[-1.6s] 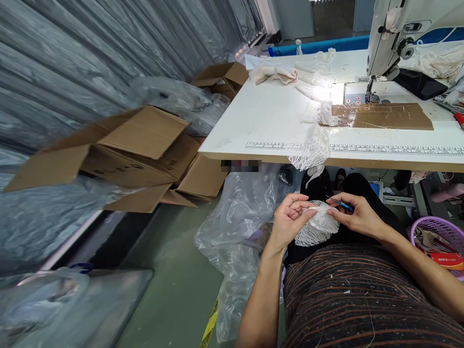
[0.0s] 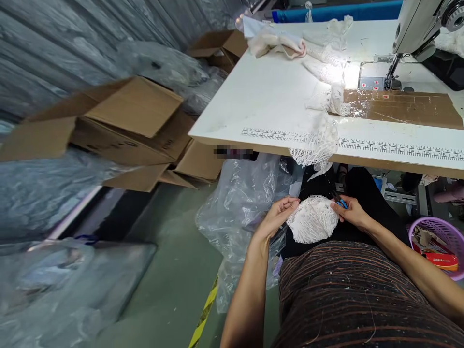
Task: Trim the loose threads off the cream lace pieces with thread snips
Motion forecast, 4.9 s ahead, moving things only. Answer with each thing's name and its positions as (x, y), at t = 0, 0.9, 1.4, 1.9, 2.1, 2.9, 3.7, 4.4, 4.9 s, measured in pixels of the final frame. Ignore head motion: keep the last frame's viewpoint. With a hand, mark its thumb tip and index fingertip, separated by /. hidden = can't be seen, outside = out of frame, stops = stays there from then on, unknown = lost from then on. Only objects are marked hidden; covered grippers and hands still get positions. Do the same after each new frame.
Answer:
blue thread snips: (341, 202) (357, 249) (408, 215) (408, 207) (407, 202) outside (448, 137) stops
cream lace piece: (312, 219) (305, 223) (305, 223) (313, 218) (315, 219) (320, 220) (324, 219) (321, 220) (318, 220)
cream lace piece: hidden (319, 269) (372, 216) (370, 211) (370, 211) (370, 211) (370, 210) (366, 212) (364, 213)
left hand: (300, 202)/(301, 203) (308, 271)/(297, 267) (330, 232)/(329, 225) (315, 200)/(313, 193) (314, 203)/(314, 200) (317, 200)/(314, 207) (317, 196)/(314, 204) (318, 201)/(314, 201) (314, 204)/(315, 197)
right hand: (326, 204)/(331, 206) (340, 261)/(347, 266) (388, 212)/(399, 219) (395, 205)/(397, 205) (395, 200)/(393, 201) (443, 143)/(439, 126) (384, 199)/(380, 198) (374, 216)/(369, 213) (375, 215)/(372, 213)

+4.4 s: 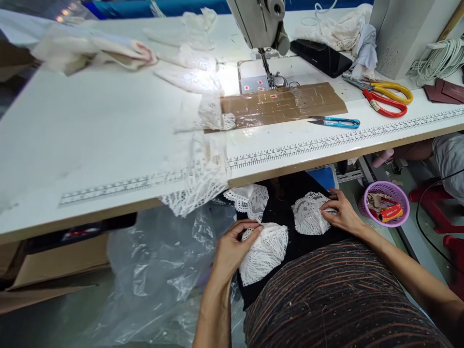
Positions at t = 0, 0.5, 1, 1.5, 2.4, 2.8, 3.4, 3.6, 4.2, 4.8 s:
blue thread snips: (336, 122) (336, 122) (336, 122) (336, 122) (336, 122) (336, 122) (331, 123) (320, 123) (258, 243) (264, 235)
cream lace piece: (264, 251) (258, 255) (258, 254) (218, 266) (218, 266) hidden hidden hidden hidden hidden
cream lace piece: (312, 214) (310, 217) (311, 219) (306, 224) (290, 244) stops
cream lace piece: (248, 200) (248, 200) (248, 200) (274, 275) (240, 223) (248, 295) (242, 271) (248, 271) (240, 281) (242, 273)
cream lace piece: (196, 179) (196, 179) (196, 179) (229, 212) (266, 205) (227, 228) (234, 216) (237, 217) (240, 215) (243, 199)
cream lace piece: hidden hidden hidden (196, 183) (210, 180) (207, 147) (212, 144) stops
cream lace piece: hidden hidden hidden hidden hidden (148, 77) (162, 77) stops
left hand: (259, 228)/(257, 228) (255, 233)/(254, 224) (247, 231)/(241, 220) (278, 280)/(277, 233) (246, 225)/(259, 222) (224, 287)/(248, 252) (236, 261)/(252, 246) (236, 259)/(256, 244) (243, 255)/(254, 247) (244, 249)/(255, 248)
right hand: (323, 212)/(318, 211) (322, 212)/(320, 211) (314, 209)/(317, 208) (276, 269)/(267, 270) (276, 203)/(266, 188) (251, 276)/(265, 266) (315, 125)/(322, 117) (316, 117)/(327, 134) (239, 245)/(266, 253) (250, 235)/(268, 242)

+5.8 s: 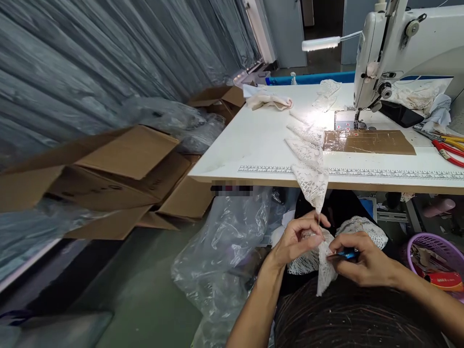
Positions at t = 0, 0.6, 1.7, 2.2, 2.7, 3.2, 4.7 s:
blue thread snips: (344, 255) (329, 215) (355, 207) (342, 228) (345, 236) (346, 238) (352, 241)
cream lace piece: (308, 242) (310, 251) (312, 248) (327, 248) (331, 256) (326, 247) (322, 245)
cream lace piece: (326, 264) (321, 245) (338, 205) hidden hidden hidden hidden
left hand: (324, 239)/(326, 245) (321, 232)/(323, 237) (311, 237)/(312, 229) (328, 241)/(325, 242) (330, 244)/(324, 247) (326, 241)/(321, 240) (319, 237)/(315, 230)
right hand: (330, 261)/(330, 265) (328, 212)/(328, 228) (342, 210)/(344, 213) (326, 238)/(330, 240) (329, 240)/(328, 247) (332, 240)/(332, 239) (340, 241)/(342, 245)

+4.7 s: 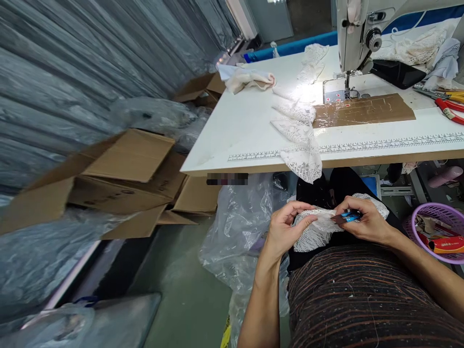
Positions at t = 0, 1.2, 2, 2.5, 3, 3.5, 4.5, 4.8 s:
blue thread snips: (348, 217) (351, 222) (350, 222) (349, 217) (349, 213) (334, 222) (334, 208) (339, 203)
cream lace piece: (319, 223) (324, 229) (320, 227) (322, 225) (321, 223) (312, 231) stops
left hand: (316, 215)/(311, 210) (321, 221)/(322, 217) (316, 223)/(314, 225) (318, 222)/(308, 207) (316, 215)/(308, 204) (310, 222)/(307, 215) (310, 206)/(307, 198) (300, 205)/(299, 199)
right hand: (337, 218)/(338, 221) (339, 227)/(342, 230) (337, 224)/(338, 228) (333, 219)/(336, 216) (334, 216)/(330, 213) (320, 227)/(331, 230) (327, 209)/(330, 214) (332, 203)/(336, 209)

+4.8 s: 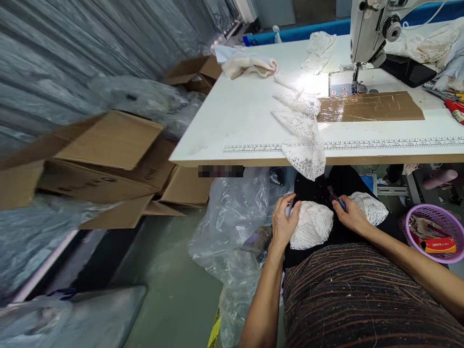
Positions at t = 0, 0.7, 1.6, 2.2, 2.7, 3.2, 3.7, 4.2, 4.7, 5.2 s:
blue thread snips: (339, 201) (341, 179) (346, 244) (329, 207) (325, 208) (341, 180) (342, 235) (334, 207) (324, 200) (324, 202)
cream lace piece: (305, 159) (305, 159) (323, 236) (314, 231) (313, 231) (314, 224) (307, 238) hidden hidden hidden
cream lace piece: (297, 125) (297, 125) (335, 185) (330, 180) (330, 180) (326, 175) (325, 231) (315, 230) stops
cream lace piece: (299, 103) (299, 103) (309, 140) (310, 141) (310, 141) (310, 141) (306, 172) (330, 179) (328, 174) (328, 174)
cream lace piece: hidden hidden (307, 110) (308, 112) (308, 112) (308, 112) (309, 137) stops
left hand: (299, 202)/(297, 195) (296, 207)/(295, 193) (324, 221)/(316, 221) (322, 213)/(324, 213) (324, 213)/(324, 215) (324, 210)/(325, 214) (325, 218)/(332, 205) (321, 209)/(324, 208) (321, 207)/(324, 211) (325, 208)/(325, 213)
right hand: (332, 202)/(336, 207) (318, 175)/(318, 180) (332, 245)/(327, 238) (321, 198)/(323, 215) (322, 206)/(331, 220) (324, 178)/(330, 179) (330, 234)/(334, 245) (332, 197)/(335, 217) (320, 196)/(328, 213) (319, 201)/(327, 212)

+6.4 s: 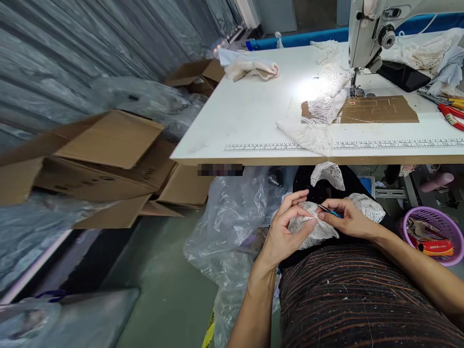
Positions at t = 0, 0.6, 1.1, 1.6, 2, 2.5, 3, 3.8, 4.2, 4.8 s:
blue thread snips: (329, 211) (334, 209) (331, 206) (333, 223) (323, 202) (325, 195) (324, 198) (325, 198) (332, 212) (336, 205)
cream lace piece: (315, 225) (315, 223) (316, 223) (317, 243) (312, 221) (311, 223) (312, 223) (311, 221) (308, 222) (310, 217)
left hand: (315, 219)/(312, 222) (316, 216)/(305, 217) (314, 214)/(310, 211) (307, 251)/(310, 237) (307, 222)/(307, 214) (312, 229)/(311, 233) (308, 228)/(310, 228) (313, 231)/(313, 229) (298, 218)/(298, 223) (313, 235)/(311, 225)
right hand: (313, 216)/(318, 221) (317, 214)/(319, 219) (315, 210)/(317, 219) (320, 229)/(325, 239) (316, 204)/(319, 209) (316, 200)/(320, 204) (313, 208)/(322, 208) (315, 202)/(320, 200) (322, 220)/(330, 217) (324, 209)/(326, 214)

